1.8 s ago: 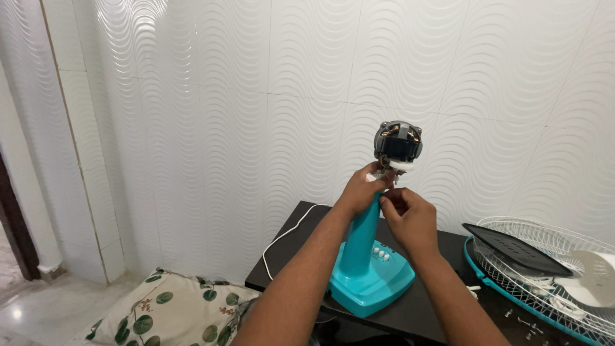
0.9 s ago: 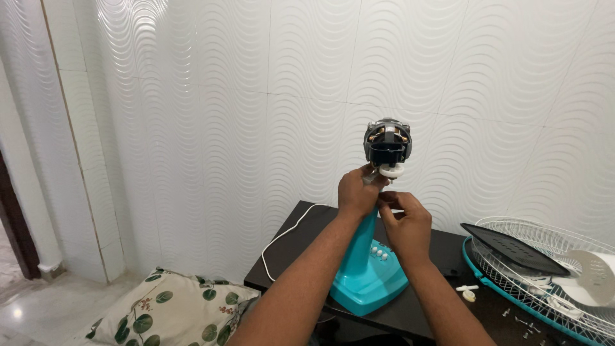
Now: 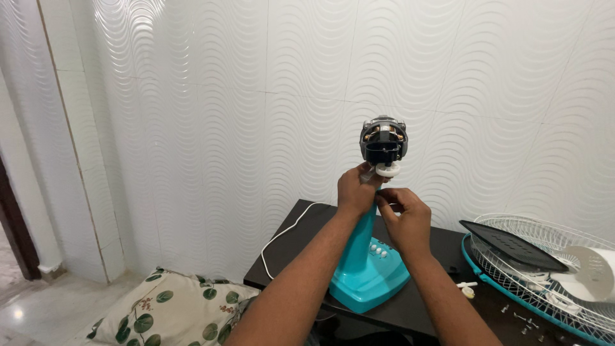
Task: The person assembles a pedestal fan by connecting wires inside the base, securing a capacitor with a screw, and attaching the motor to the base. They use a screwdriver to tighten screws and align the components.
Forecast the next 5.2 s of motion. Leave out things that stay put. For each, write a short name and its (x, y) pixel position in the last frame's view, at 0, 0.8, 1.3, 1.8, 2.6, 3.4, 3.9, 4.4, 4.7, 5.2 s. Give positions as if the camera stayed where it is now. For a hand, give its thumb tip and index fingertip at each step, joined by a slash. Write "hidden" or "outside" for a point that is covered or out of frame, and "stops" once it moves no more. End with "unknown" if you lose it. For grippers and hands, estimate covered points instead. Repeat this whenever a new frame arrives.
right hand: (378, 197)/(381, 192) (376, 201)/(377, 198) (378, 198)/(380, 196) (376, 198)/(380, 192) (384, 198)/(383, 195) (382, 191)/(380, 204) (379, 197)/(381, 194) (379, 194)/(378, 199) (380, 191)/(376, 201) (367, 218)/(386, 197)

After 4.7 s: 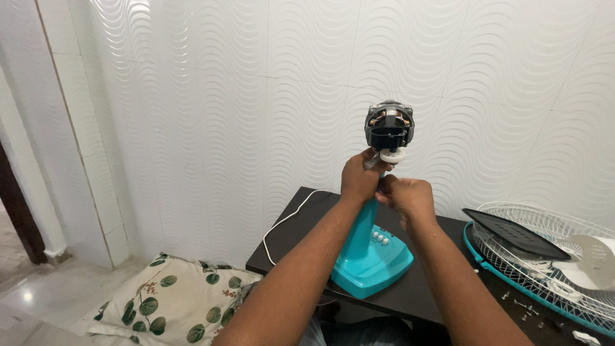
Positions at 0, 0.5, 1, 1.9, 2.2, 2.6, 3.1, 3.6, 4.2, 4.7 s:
teal fan stand with exposed motor: (364, 221) (363, 221) (361, 214) (377, 218) (377, 220) (379, 221) (384, 222) stops
yellow-handled screwdriver: hidden (463, 292) (463, 292) (463, 292) (463, 292) (463, 292) (457, 288) (451, 285) (439, 215) (429, 203)
left hand: (386, 161)/(387, 155) (386, 160)/(388, 153) (387, 164)/(381, 148) (392, 163)/(379, 159) (397, 168)/(379, 165) (400, 175)/(380, 166) (406, 171)/(385, 153) (403, 174)/(385, 158) (412, 172)/(392, 154) (408, 175)/(389, 156)
right hand: (385, 177)/(380, 187) (371, 204)/(390, 183) (338, 242)/(370, 215) (390, 259)/(363, 221) (372, 248)/(398, 212) (357, 251)/(395, 211) (430, 271)/(443, 264) (447, 291)/(451, 275) (438, 223)/(443, 216) (426, 211)/(427, 196)

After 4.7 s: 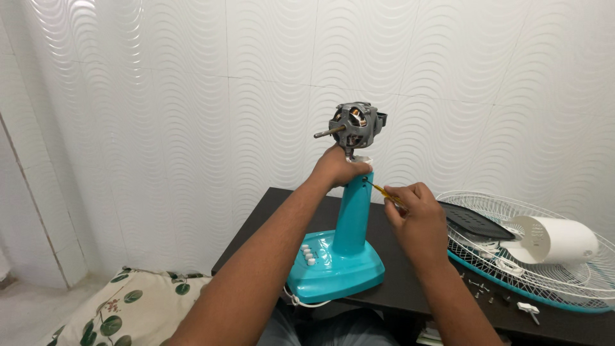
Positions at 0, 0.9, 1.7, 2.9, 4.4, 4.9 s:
yellow-handled screwdriver: (386, 194) (381, 189) (379, 190) (379, 186) (374, 188) (372, 188)
right hand: (386, 202)/(386, 188) (381, 192)/(386, 192) (384, 190)/(389, 197) (383, 183)/(393, 183) (377, 191)/(384, 196) (372, 190)/(378, 189)

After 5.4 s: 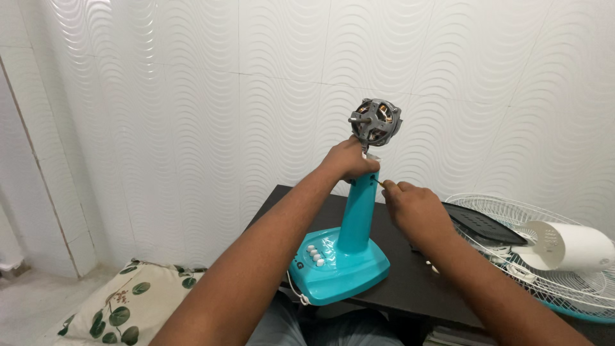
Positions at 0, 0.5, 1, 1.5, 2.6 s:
left hand: (379, 165)/(363, 144) (377, 165)/(362, 145) (384, 155)/(368, 137) (380, 157)/(364, 143) (374, 162)/(368, 155)
right hand: (386, 196)/(386, 185) (384, 195)/(387, 189) (384, 197)/(385, 186) (382, 187)/(383, 183) (377, 184)/(377, 186)

